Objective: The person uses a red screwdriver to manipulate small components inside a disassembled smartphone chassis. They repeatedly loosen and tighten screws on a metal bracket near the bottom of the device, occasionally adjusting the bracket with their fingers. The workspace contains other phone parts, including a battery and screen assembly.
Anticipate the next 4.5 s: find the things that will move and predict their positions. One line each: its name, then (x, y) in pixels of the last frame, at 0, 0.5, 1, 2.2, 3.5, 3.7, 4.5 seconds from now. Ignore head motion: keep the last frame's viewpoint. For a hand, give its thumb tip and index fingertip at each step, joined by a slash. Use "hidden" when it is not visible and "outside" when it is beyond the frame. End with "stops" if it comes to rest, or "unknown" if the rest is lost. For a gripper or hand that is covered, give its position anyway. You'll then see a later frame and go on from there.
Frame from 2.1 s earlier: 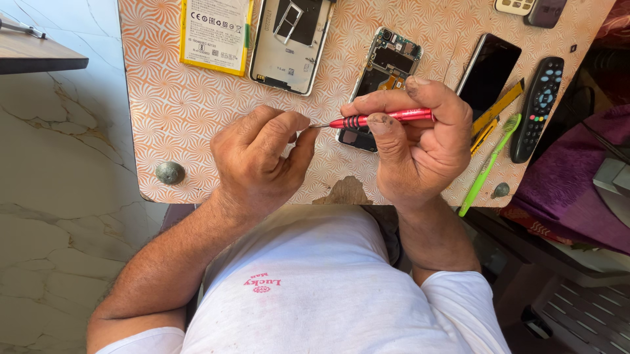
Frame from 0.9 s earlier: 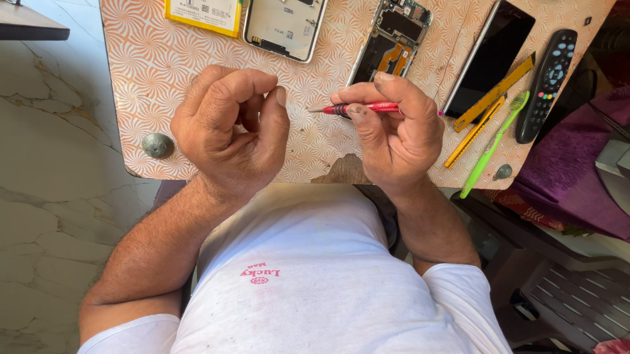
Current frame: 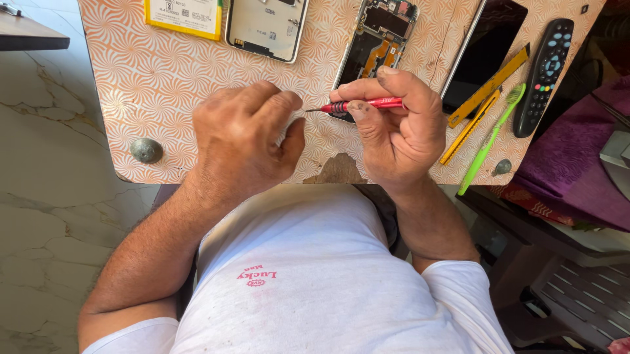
red precision screwdriver: (366, 104) (366, 100) (364, 98) (440, 103) (372, 92) (372, 92) (380, 106)
left hand: (297, 114)/(294, 107) (272, 95)/(276, 92) (293, 102)/(294, 93) (299, 99)/(294, 104) (283, 92)/(270, 93) (284, 93)/(271, 93) (310, 119)/(306, 103)
right hand: (360, 104)/(388, 76) (353, 100)/(376, 72) (360, 98)/(389, 67) (443, 103)/(490, 65) (361, 95)/(390, 66) (363, 95)/(394, 66) (384, 108)/(424, 71)

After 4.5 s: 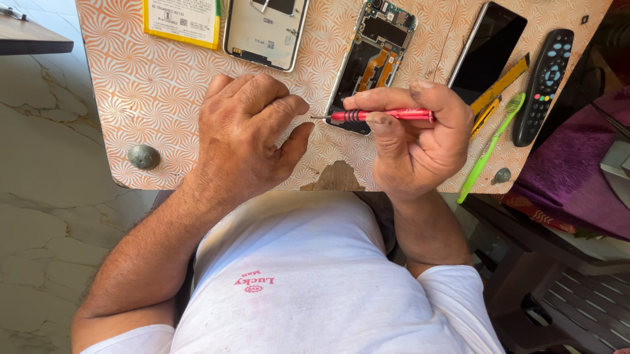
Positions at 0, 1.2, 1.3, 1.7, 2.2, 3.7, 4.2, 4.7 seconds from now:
red precision screwdriver: (377, 116) (378, 115) (378, 114) (376, 113) (375, 115) (385, 112) stops
left hand: (308, 127)/(303, 111) (305, 120)/(300, 125) (306, 121)/(300, 125) (308, 123)/(302, 126) (305, 118)/(300, 124) (303, 125)/(297, 121) (277, 107)/(278, 106) (279, 107)/(279, 105)
right hand: (381, 118)/(420, 82) (382, 120)/(421, 83) (381, 119)/(420, 82) (377, 117)/(415, 85) (375, 118)/(414, 83) (391, 113)/(429, 80) (396, 116)/(428, 89) (390, 116)/(421, 91)

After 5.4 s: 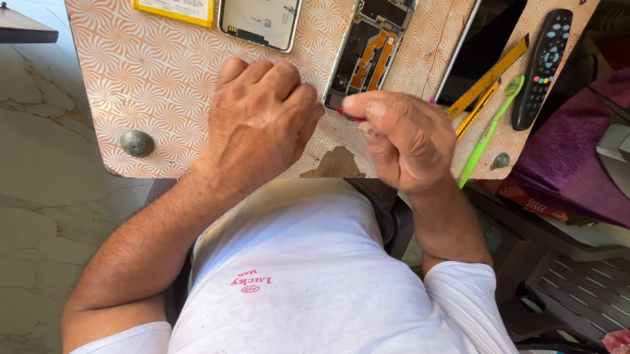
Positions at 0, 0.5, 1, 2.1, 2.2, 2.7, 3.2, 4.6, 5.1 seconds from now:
red precision screwdriver: (350, 115) (349, 123) (355, 128) hidden hidden (370, 126) hidden (349, 119) (357, 120)
left hand: (321, 110)/(306, 98) (318, 107)/(331, 85) (310, 107)/(331, 86) (312, 111)/(338, 95) (312, 117)/(334, 100) (329, 105)/(341, 79) (325, 105)/(335, 72) stops
right hand: (352, 130)/(372, 108) (359, 135)/(364, 117) (359, 144)/(367, 123) (360, 152)/(366, 142) (356, 154)/(360, 144) (369, 139)/(378, 125) (358, 138)/(366, 120) (358, 132)/(362, 117) (359, 127)/(369, 108)

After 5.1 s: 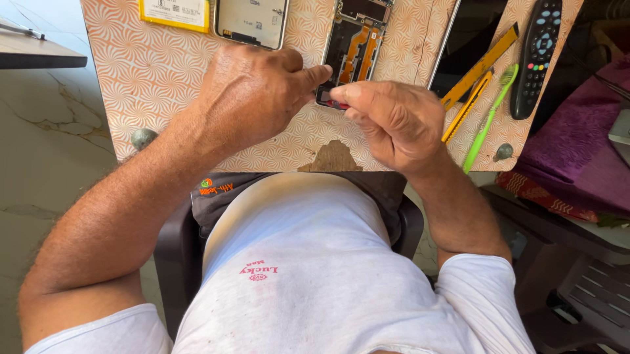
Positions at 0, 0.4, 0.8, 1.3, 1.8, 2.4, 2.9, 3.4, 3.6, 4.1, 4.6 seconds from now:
red precision screwdriver: (340, 104) (343, 103) (363, 71) (386, 37) (406, 7) (449, 12) (522, 13) (444, 8) (431, 14) (380, 2) outside
open smartphone chassis with orange flex cables: (354, 47) (354, 47) (354, 47) (354, 47) (354, 47) (376, 57) (392, 55) (357, 53) (350, 59) (336, 40) (336, 40)
left hand: (316, 100)/(326, 70) (315, 97)/(324, 69) (314, 95)/(323, 70) (315, 93)/(323, 68) (317, 121)/(318, 74) (322, 114)/(330, 71) (319, 117)/(329, 76) (323, 118)/(319, 90) (329, 128)/(313, 112) (321, 111)/(313, 93) (318, 111)/(316, 87)
right hand: (344, 112)/(350, 91) (343, 109)/(348, 89) (340, 113)/(347, 95) (336, 112)/(346, 95) (394, 7)/outside (404, 23)/(414, 9) (454, 6)/(486, 38) (394, 21)/(407, 3) (377, 27)/(391, 2) (367, 5)/outside outside

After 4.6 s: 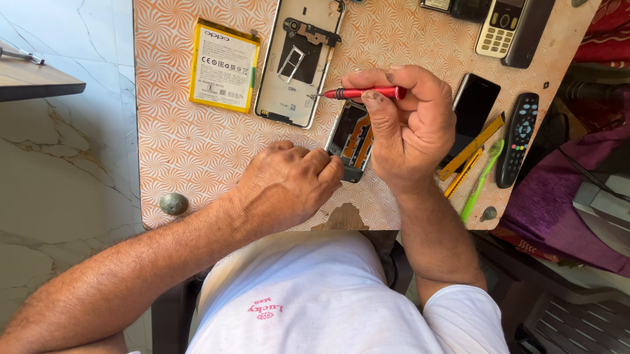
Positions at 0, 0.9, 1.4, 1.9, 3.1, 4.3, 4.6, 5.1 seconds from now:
red precision screwdriver: (361, 93) (362, 90) (357, 93) (359, 94) (364, 93) (373, 89) (379, 96) (379, 114)
left hand: (332, 183)/(332, 162) (301, 135)/(297, 143) (320, 169)/(308, 172) (321, 170)/(307, 173) (323, 178)/(308, 183) (325, 182)/(308, 187) (301, 133)/(295, 141) (312, 130)/(305, 112)
right hand: (375, 96)/(396, 77) (375, 92)/(393, 71) (369, 93)/(386, 74) (373, 95)/(390, 75) (378, 98)/(402, 78) (391, 90)/(416, 71) (401, 97)/(425, 81) (409, 110)/(433, 85)

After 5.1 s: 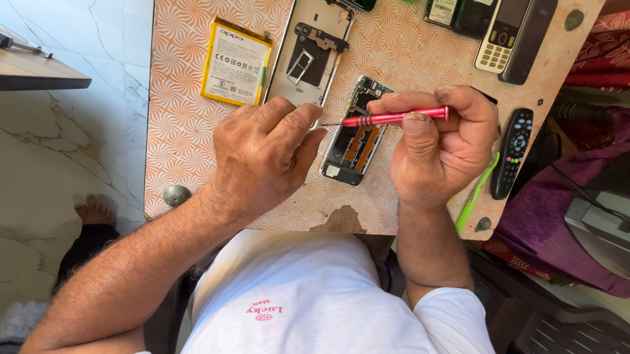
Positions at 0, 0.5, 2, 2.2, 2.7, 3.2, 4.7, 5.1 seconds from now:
red precision screwdriver: (389, 118) (385, 116) (370, 126) (375, 129) (374, 130) (377, 130) (404, 172) (405, 170)
left hand: (321, 131)/(316, 113) (279, 106)/(280, 99) (300, 134)/(296, 119) (307, 135)/(301, 122) (308, 130)/(306, 132) (315, 131)/(303, 138) (354, 173)/(344, 172) (354, 172)/(343, 171)
right hand: (420, 115)/(444, 93) (407, 114)/(432, 93) (386, 129)/(412, 109) (392, 133)/(418, 111) (394, 131)/(420, 110) (398, 132)/(426, 109) (415, 170)/(435, 160) (416, 169)/(434, 159)

